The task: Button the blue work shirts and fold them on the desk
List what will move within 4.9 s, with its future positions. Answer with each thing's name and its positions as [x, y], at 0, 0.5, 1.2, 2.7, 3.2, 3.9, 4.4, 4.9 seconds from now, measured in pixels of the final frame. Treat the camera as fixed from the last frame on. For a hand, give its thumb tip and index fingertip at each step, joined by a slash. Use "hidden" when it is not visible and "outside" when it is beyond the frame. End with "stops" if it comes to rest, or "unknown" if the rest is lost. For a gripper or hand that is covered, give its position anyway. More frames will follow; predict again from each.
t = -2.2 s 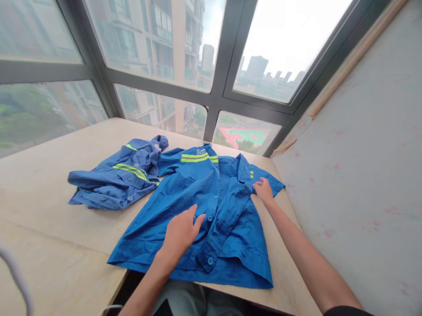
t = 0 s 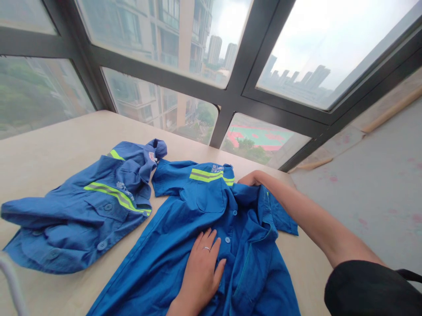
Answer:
bright blue work shirt with yellow stripes: [224, 230] [224, 230] [226, 229] [225, 224] [223, 223] [224, 224] [231, 234] [232, 235]
left hand: [221, 259]/[222, 240] [222, 260]/[223, 240] [223, 258]/[223, 239] [224, 258]/[222, 237] [223, 257]/[223, 237] [222, 258]/[224, 237] [218, 254]/[224, 246] [216, 249]/[221, 249]
right hand: [236, 197]/[238, 194] [233, 190]/[229, 186] [230, 176]/[229, 169] [263, 200]/[261, 196] [259, 202]/[264, 201] [234, 188]/[232, 176] [259, 276]/[252, 248] outside

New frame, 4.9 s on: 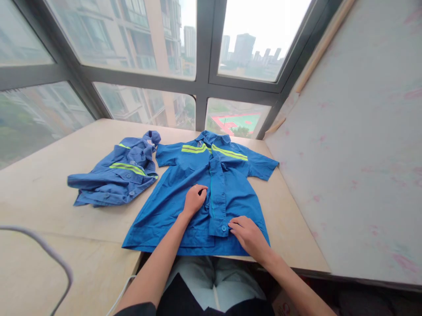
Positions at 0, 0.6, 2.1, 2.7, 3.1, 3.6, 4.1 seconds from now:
bright blue work shirt with yellow stripes: [214, 178] [215, 181] [213, 184] [214, 185] [214, 184] [212, 186] [211, 186]
left hand: [204, 189]/[209, 190] [205, 191]/[209, 191] [200, 259]/[197, 251] [209, 239]/[211, 241] [218, 234]/[220, 244] [213, 236]/[212, 243] [210, 238]/[213, 245]
right hand: [232, 230]/[224, 228] [243, 249]/[239, 246] [217, 232]/[224, 242] [224, 226]/[225, 231] [227, 226]/[226, 229] [222, 231]/[217, 230] [217, 233]/[214, 233]

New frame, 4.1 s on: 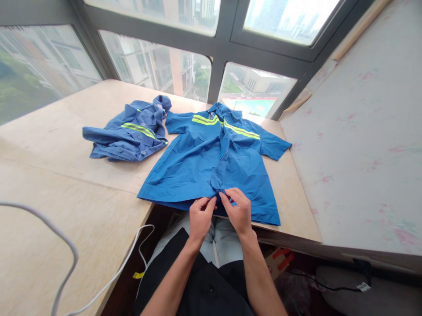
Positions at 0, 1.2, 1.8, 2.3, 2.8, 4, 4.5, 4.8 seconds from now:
left hand: [216, 198]/[218, 205] [215, 200]/[219, 202] [217, 195]/[216, 200] [220, 193]/[219, 195] [218, 192]/[217, 193] [209, 200]/[208, 197] [178, 194]/[177, 197] [168, 199]/[162, 206]
right hand: [223, 194]/[220, 195] [224, 192]/[222, 194] [221, 193]/[215, 184] [226, 193]/[221, 194] [225, 189]/[222, 192] [219, 203]/[215, 203] [233, 198]/[233, 191] [239, 202]/[236, 198]

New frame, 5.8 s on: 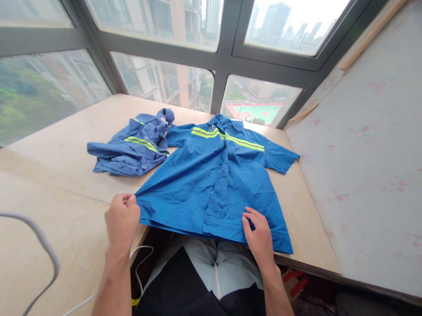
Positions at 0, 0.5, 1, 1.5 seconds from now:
left hand: [133, 198]/[134, 196] [167, 168]/[160, 163] [157, 164]/[154, 158] [212, 194]/[216, 194]
right hand: [245, 217]/[241, 215] [244, 217]/[242, 215] [245, 217]/[243, 215] [215, 200]/[212, 187]

